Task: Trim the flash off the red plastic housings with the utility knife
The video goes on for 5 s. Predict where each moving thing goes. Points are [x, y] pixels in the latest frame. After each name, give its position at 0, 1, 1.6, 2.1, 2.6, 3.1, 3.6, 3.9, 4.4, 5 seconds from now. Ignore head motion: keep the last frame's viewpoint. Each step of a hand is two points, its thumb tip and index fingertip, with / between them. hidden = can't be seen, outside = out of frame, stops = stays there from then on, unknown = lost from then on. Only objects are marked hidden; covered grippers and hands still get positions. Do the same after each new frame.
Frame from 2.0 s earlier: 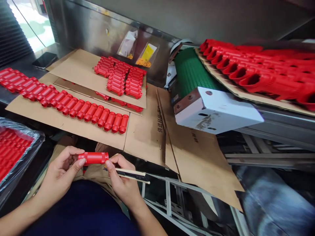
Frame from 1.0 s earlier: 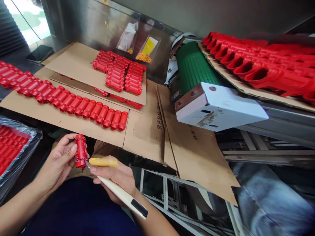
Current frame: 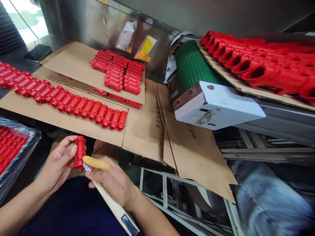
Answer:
cream utility knife: [113, 205] [116, 190] [116, 191] [117, 189] [115, 190] [128, 154] [122, 190] [121, 189] [121, 186] [124, 188]
red plastic housing: [80, 153] [83, 155] [83, 156] [83, 155] [84, 154] [84, 163] [75, 151] [76, 153] stops
left hand: [78, 145]/[80, 139] [85, 158]/[80, 154] [86, 158]/[81, 155] [84, 157]/[80, 154] [87, 156]/[82, 153] [84, 151]/[89, 144] [82, 152]/[80, 145] [82, 155]/[80, 148] [81, 156]/[82, 149] [82, 156]/[78, 148]
right hand: [90, 181]/[86, 175] [93, 168]/[90, 160] [94, 169]/[90, 161] [96, 170]/[92, 161] [93, 168]/[89, 160] [103, 149]/[103, 151] [99, 168]/[95, 158] [95, 171]/[91, 161] [96, 170]/[91, 164] [98, 171]/[96, 164]

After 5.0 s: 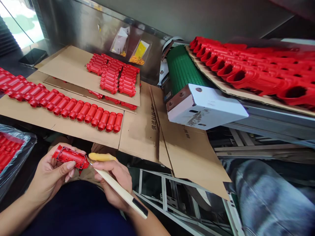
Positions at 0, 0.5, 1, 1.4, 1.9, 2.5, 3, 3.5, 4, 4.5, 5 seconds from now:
cream utility knife: [120, 190] [121, 190] [121, 179] [120, 185] [111, 200] [119, 157] [112, 194] [113, 180] [113, 184] [114, 185] [115, 189]
red plastic housing: [71, 157] [76, 157] [73, 153] [73, 154] [73, 154] [74, 154] [75, 153] [81, 163] stops
left hand: [77, 159]/[74, 151] [77, 154]/[74, 142] [74, 155]/[70, 137] [73, 157]/[68, 137] [75, 152]/[71, 140] [75, 153]/[71, 136] [75, 149]/[77, 137] [81, 160]/[78, 149] [83, 161]/[79, 150] stops
right hand: [94, 174]/[92, 167] [94, 173]/[89, 168] [96, 168]/[93, 161] [94, 174]/[90, 166] [90, 174]/[83, 168] [103, 150]/[100, 148] [86, 180]/[79, 171] [91, 167]/[87, 159] [92, 168]/[88, 159] [93, 169]/[88, 159] [94, 170]/[89, 162]

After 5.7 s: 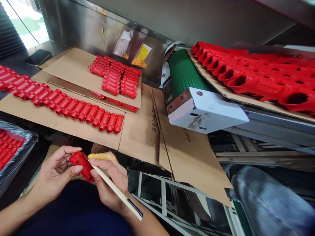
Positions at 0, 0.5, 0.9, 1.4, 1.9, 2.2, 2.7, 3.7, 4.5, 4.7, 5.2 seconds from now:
cream utility knife: [116, 189] [114, 195] [123, 164] [144, 175] [178, 199] [167, 179] [152, 162] [116, 182] [112, 192] stops
red plastic housing: [83, 166] [79, 161] [82, 165] [85, 163] [114, 136] [125, 125] stops
red plastic housing: [96, 71] [96, 71] [96, 71] [96, 71] [96, 71] hidden hidden [81, 155] [76, 153] stops
left hand: [83, 163]/[80, 151] [81, 163]/[74, 150] [77, 157]/[82, 145] [84, 152]/[88, 143] [137, 123]/[133, 118] [109, 71]/[108, 73] unknown
right hand: [93, 171]/[89, 163] [93, 171]/[89, 163] [114, 165]/[107, 160] [132, 176]/[122, 172] [156, 170]/[151, 164] [150, 160]/[145, 158] [130, 146]/[125, 150] [90, 165]/[88, 169] [89, 180]/[82, 174] [88, 181]/[81, 171] [87, 181]/[81, 172]

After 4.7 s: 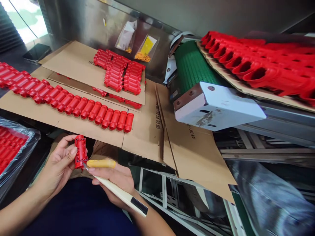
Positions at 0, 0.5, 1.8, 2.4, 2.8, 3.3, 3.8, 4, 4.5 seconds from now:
cream utility knife: [118, 191] [119, 190] [116, 190] [117, 191] [114, 194] [120, 155] [124, 195] [122, 192] [122, 189]
red plastic housing: [81, 152] [80, 152] [84, 156] [84, 158] [84, 157] [84, 168] [77, 154] stops
left hand: [79, 148]/[78, 138] [79, 148]/[79, 137] [88, 163]/[82, 157] [87, 160]/[83, 157] [89, 159]/[83, 156] [81, 155]/[94, 149] [82, 155]/[79, 145] [82, 158]/[79, 148] [81, 157]/[79, 148]
right hand: [92, 180]/[86, 171] [92, 180]/[86, 171] [95, 168]/[89, 162] [95, 171]/[90, 164] [95, 172]/[90, 165] [97, 154]/[99, 158] [98, 174]/[95, 165] [95, 172]/[92, 164] [96, 172]/[92, 163]

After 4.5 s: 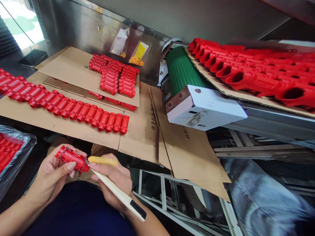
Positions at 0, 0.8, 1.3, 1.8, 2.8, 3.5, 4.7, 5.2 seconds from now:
cream utility knife: [117, 191] [117, 199] [116, 155] [121, 191] [122, 164] [113, 192] [119, 195] [123, 184]
red plastic housing: [73, 159] [76, 156] [80, 162] [76, 159] [80, 162] [80, 163] [83, 166] [83, 164]
left hand: [76, 160]/[75, 151] [75, 153]/[75, 144] [82, 160]/[78, 143] [77, 157]/[74, 141] [79, 159]/[77, 145] [85, 163]/[79, 153] [88, 165]/[81, 154] unknown
right hand: [92, 174]/[88, 166] [93, 174]/[85, 169] [100, 150]/[97, 148] [94, 180]/[88, 173] [103, 153]/[100, 150] [90, 171]/[85, 163] [93, 175]/[88, 166] [84, 166]/[80, 157]

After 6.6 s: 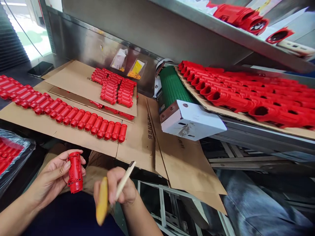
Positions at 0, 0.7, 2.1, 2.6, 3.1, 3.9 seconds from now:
cream utility knife: [124, 182] [119, 165] hidden [124, 168] [115, 182] [104, 200]
red plastic housing: [75, 172] [82, 176] [129, 134] stops
red plastic housing: [98, 79] [98, 79] hidden [85, 160] [81, 167] [77, 162]
left hand: [74, 161]/[80, 152] [88, 162]/[94, 156] [103, 81]/[101, 79] [83, 166]/[85, 159] [73, 165]/[71, 165] [79, 156]/[74, 149]
right hand: [124, 199]/[112, 198] [94, 165]/[95, 171] unknown

